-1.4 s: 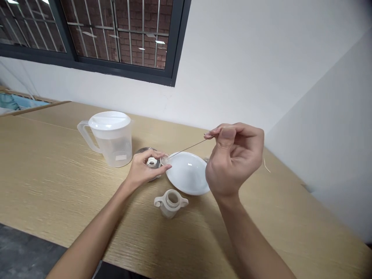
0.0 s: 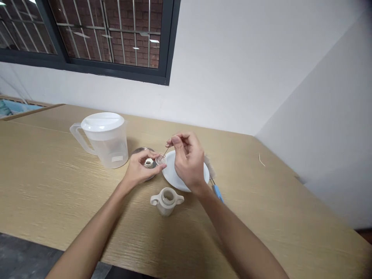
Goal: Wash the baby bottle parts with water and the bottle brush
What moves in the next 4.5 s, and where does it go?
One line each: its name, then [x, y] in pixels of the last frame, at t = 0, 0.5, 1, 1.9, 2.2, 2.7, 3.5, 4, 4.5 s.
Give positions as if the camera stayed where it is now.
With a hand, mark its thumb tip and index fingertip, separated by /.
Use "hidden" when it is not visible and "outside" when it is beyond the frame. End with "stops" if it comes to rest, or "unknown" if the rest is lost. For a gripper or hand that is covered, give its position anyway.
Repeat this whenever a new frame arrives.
clear bottle nipple with weighted straw: [160, 160] [159, 160] [161, 161] [158, 156] [161, 160] [160, 161] [159, 158] [157, 154] [160, 161]
thin wire straw brush: [166, 152] [183, 144] [175, 148] [169, 150] [168, 150] [187, 142] [163, 150] [166, 150] [170, 150]
left hand: [164, 167]/[156, 162] [164, 167]/[158, 161] [166, 168]/[159, 161] [164, 162]/[156, 156] [165, 167]/[157, 162] [164, 167]/[157, 162] [164, 166]/[158, 156] [163, 162]/[155, 155] [164, 168]/[154, 163]
right hand: [175, 138]/[173, 141] [216, 124]/[215, 128] [195, 129]/[193, 133] [163, 145]/[162, 149] [178, 135]/[176, 140] [218, 118]/[216, 124] [168, 143]/[166, 145] [162, 146]/[160, 149] [183, 132]/[181, 137]

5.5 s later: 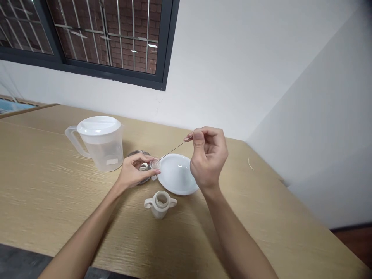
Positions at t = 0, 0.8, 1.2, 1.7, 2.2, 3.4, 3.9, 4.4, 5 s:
clear bottle nipple with weighted straw: [155, 164] [154, 160] [156, 163] [155, 164] [156, 165] [154, 161] [155, 165] [152, 163] [140, 158]
thin wire straw brush: [176, 148] [164, 154] [160, 156] [167, 152] [173, 150] [160, 155] [161, 156] [185, 147] [191, 149]
left hand: [159, 172]/[151, 164] [160, 167]/[151, 159] [159, 170]/[152, 164] [158, 171]/[152, 164] [159, 172]/[153, 164] [159, 166]/[153, 160] [159, 170]/[153, 164] [156, 167]/[149, 161] [148, 156]/[139, 156]
right hand: [197, 132]/[196, 135] [158, 149]/[156, 153] [165, 144]/[165, 148] [184, 136]/[183, 140] [204, 129]/[203, 133] [161, 148]/[161, 151] [167, 144]/[166, 147] [216, 125]/[214, 130] [227, 123]/[224, 127]

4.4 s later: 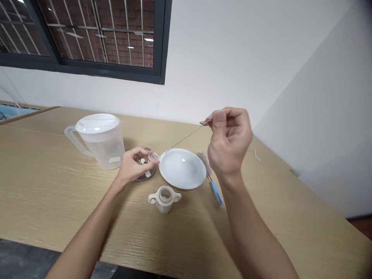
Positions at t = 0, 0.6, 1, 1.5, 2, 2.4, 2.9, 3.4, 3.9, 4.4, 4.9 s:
clear bottle nipple with weighted straw: [153, 158] [141, 154] [140, 155] [140, 157] hidden hidden hidden hidden [141, 162] [141, 162] hidden
thin wire straw brush: [185, 138] [192, 139] [193, 139] [195, 133] [197, 132] [218, 142] [203, 168] [197, 169] [200, 166] stops
baby bottle with white handles: [164, 199] [164, 199] [164, 199] [164, 199] [164, 199] [164, 199] [164, 199] [164, 199] [164, 199] [164, 198] [156, 160]
blue-handled bottle brush: [210, 180] [210, 180] [210, 180] [210, 180] [210, 180] [210, 180] [210, 180] [210, 180] [214, 178] [233, 157] [223, 155]
left hand: [158, 162]/[150, 156] [149, 152]/[140, 152] [149, 152]/[141, 153] [147, 152]/[141, 151] [144, 149]/[143, 155] [145, 149]/[146, 160] [149, 153]/[149, 165] [147, 154]/[148, 161] [158, 185]/[158, 169] [168, 210]/[163, 188] [162, 168]/[158, 154]
right hand: [218, 112]/[216, 118] [229, 108]/[227, 114] [228, 108]/[225, 115] [220, 110]/[218, 116] [223, 111]/[220, 116] [241, 131]/[239, 135] [221, 161]/[220, 164] [220, 165]/[217, 169] [213, 184]/[220, 188] [232, 166]/[234, 167] [236, 163]/[233, 177]

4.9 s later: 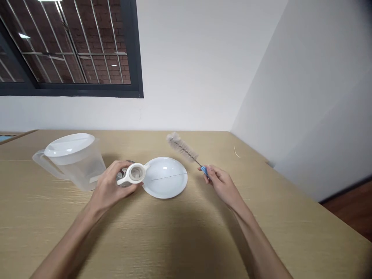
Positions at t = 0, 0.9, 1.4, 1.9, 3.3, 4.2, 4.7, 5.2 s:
blue-handled bottle brush: [194, 160] [169, 177] [169, 182] [170, 185] [167, 184] [168, 183] [168, 185] [165, 178]
left hand: [139, 182]/[133, 168] [134, 178]/[134, 165] [131, 180]/[136, 167] [129, 180]/[137, 169] stops
right hand: [207, 166]/[208, 179] [190, 188]/[181, 182] [190, 191]/[180, 187] [189, 192]/[198, 205] [183, 192]/[188, 194] [183, 191]/[190, 192] [182, 190]/[187, 197] [188, 187]/[190, 182]

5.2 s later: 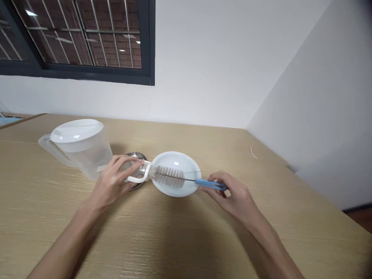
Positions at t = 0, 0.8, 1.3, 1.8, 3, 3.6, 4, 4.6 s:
right hand: [205, 188]/[207, 183] [211, 186]/[211, 177] [212, 183]/[210, 190] [211, 186]/[208, 180] [213, 188]/[212, 183] [210, 184]/[213, 181] [210, 184]/[212, 185] [210, 185]/[214, 187]

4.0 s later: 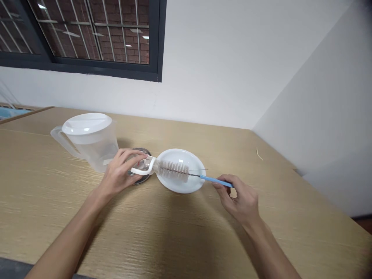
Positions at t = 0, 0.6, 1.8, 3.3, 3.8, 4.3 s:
right hand: [215, 182]/[218, 183] [215, 182]/[220, 185] [213, 182]/[214, 175] [214, 181]/[215, 175] [219, 183]/[215, 177] [216, 184]/[216, 183]

